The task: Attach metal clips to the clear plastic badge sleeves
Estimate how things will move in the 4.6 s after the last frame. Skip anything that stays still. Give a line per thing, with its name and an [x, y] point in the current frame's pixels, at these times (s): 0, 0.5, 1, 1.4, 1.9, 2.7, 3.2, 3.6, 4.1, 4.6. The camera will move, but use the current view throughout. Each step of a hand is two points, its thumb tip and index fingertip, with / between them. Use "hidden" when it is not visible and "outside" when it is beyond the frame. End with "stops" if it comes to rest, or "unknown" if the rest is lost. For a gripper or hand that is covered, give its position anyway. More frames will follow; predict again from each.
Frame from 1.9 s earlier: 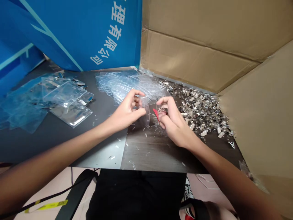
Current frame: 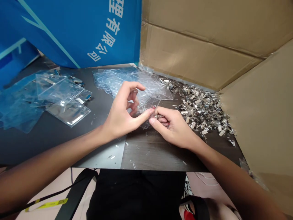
clear plastic badge sleeve: [144, 110] [143, 108] [143, 108] [145, 109] [145, 108] [79, 79] [58, 86] [60, 91] stops
metal badge clip: [157, 116] [155, 114] [154, 114] [154, 113] [153, 114] [95, 89] [74, 85] [77, 91] [80, 100] [80, 100]
left hand: [154, 111]/[145, 91] [153, 113]/[143, 94] [150, 113]/[146, 93] [150, 114]/[147, 96] [150, 114]/[148, 99] [79, 64]/[84, 73] [66, 78]/[49, 68] [114, 80]/[116, 80] [145, 104]/[152, 99] [142, 94]/[144, 83]
right hand: [149, 121]/[156, 125] [151, 118]/[162, 126] [151, 118]/[160, 124] [152, 116]/[156, 121] [153, 113]/[153, 122] [183, 107]/[172, 107] [179, 103]/[173, 105] [176, 97]/[169, 99] [171, 98]/[164, 99] [165, 98]/[168, 93]

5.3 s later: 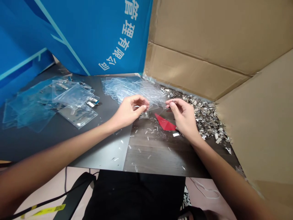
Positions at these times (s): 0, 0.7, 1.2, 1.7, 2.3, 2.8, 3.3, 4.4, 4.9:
clear plastic badge sleeve: [149, 105] [152, 123] [153, 113] [153, 115] [154, 116] [159, 117] [156, 123] [147, 118] [149, 118]
metal badge clip: [171, 106] [169, 116] hidden hidden hidden [178, 116] hidden hidden [163, 128]
left hand: [149, 107]/[149, 107] [155, 116]/[153, 123] [154, 109]/[152, 105] [156, 115]/[155, 107] [157, 120]/[156, 108] [161, 126]/[159, 118] [159, 126]/[153, 121] [153, 117]/[149, 106] [153, 117]/[150, 107]
right hand: [170, 103]/[165, 104] [157, 118]/[155, 112] [158, 113]/[156, 122] [157, 118]/[156, 125] [158, 119]/[163, 128] [166, 113]/[163, 114] [160, 119]/[155, 126] [156, 117]/[153, 121] [155, 115]/[156, 122]

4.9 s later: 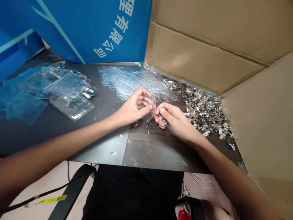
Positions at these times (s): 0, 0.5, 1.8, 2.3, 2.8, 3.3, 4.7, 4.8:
clear plastic badge sleeve: [149, 111] [151, 109] [151, 110] [151, 110] [147, 106] [149, 105] [151, 102] [152, 101]
metal badge clip: [165, 122] [165, 117] [158, 114] [157, 114] [156, 111] [156, 110] [158, 112] [158, 112]
left hand: [153, 110]/[150, 99] [153, 108]/[149, 96] [158, 109]/[149, 99] [158, 111]/[150, 100] [158, 107]/[149, 92] [158, 111]/[153, 87] stops
right hand: [156, 108]/[157, 116] [159, 108]/[157, 108] [150, 118]/[155, 118] [150, 118]/[155, 120] [152, 116]/[152, 108] [150, 116]/[155, 113] [152, 114]/[155, 115] [153, 114]/[155, 115]

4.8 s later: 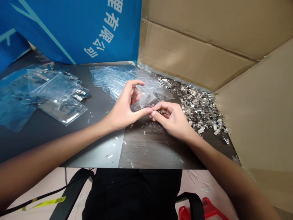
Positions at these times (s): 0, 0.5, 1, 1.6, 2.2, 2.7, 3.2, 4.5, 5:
clear plastic badge sleeve: [145, 101] [132, 87] [65, 74] [55, 86] stops
metal badge clip: [152, 112] [133, 108] [78, 92] [75, 97] stops
clear plastic badge sleeve: hidden hidden hidden [136, 89] [136, 88] [140, 88] [146, 99] [149, 111] [148, 113]
metal badge clip: hidden hidden hidden hidden [171, 89] [169, 96] [167, 97] hidden hidden
left hand: [151, 110]/[145, 85] [137, 86]/[131, 78] [86, 74]/[68, 64] [124, 89]/[129, 83] [127, 90]/[129, 94] [130, 83]/[130, 87] [142, 99]/[140, 101] [151, 112]/[145, 102] [153, 119]/[149, 102]
right hand: [148, 115]/[150, 115] [167, 102]/[162, 97] [174, 94]/[168, 91] [176, 91]/[172, 93] [172, 90]/[168, 94] [162, 99]/[160, 96] [168, 93]/[168, 96] [150, 112]/[158, 121] [150, 113]/[154, 121]

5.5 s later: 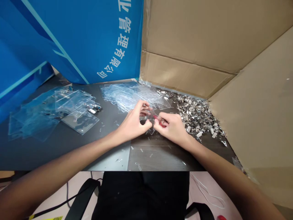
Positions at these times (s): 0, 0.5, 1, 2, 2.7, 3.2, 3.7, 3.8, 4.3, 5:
clear plastic badge sleeve: [150, 119] [150, 117] [147, 116] [147, 118] [144, 112] [145, 113] [135, 101] [115, 91] [74, 100] [76, 108]
metal badge clip: [163, 122] [162, 122] [160, 122] [155, 121] [152, 118] [152, 119] [146, 110] [126, 108] [90, 105] [92, 107]
left hand: [150, 123]/[150, 109] [151, 120]/[151, 106] [151, 114]/[145, 106] [155, 120]/[148, 101] [153, 115]/[143, 98] [155, 119]/[146, 100] [138, 95]/[126, 91] [122, 83]/[110, 87] [96, 93]/[75, 86] [123, 101]/[130, 94]
right hand: [156, 121]/[164, 127] [153, 120]/[163, 127] [161, 113]/[158, 115] [152, 119]/[154, 122] [153, 122]/[150, 115] [154, 119]/[152, 119] [158, 113]/[156, 107] [170, 107]/[167, 104] [184, 109]/[181, 108] [186, 109]/[181, 107]

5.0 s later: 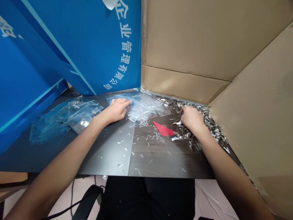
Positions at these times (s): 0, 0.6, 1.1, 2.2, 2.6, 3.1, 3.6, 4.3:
clear plastic badge sleeve: [129, 106] [130, 107] [131, 105] [147, 120] [151, 123] [149, 123] [145, 124] [146, 125]
metal badge clip: hidden [181, 112] [179, 113] [157, 125] [159, 126] [161, 126] [158, 123] [156, 123]
left hand: [126, 109]/[133, 103] [128, 107]/[130, 109] [129, 101]/[128, 99] [148, 125]/[156, 124] [156, 134]/[156, 123] [153, 125]/[149, 116] [147, 122]/[147, 107] [149, 120]/[149, 110]
right hand: [186, 115]/[181, 113] [183, 116]/[180, 115] [181, 113]/[181, 114] [154, 126]/[154, 125] [154, 119]/[156, 127] [153, 125]/[152, 129] [156, 126]/[148, 121] [155, 126]/[149, 122]

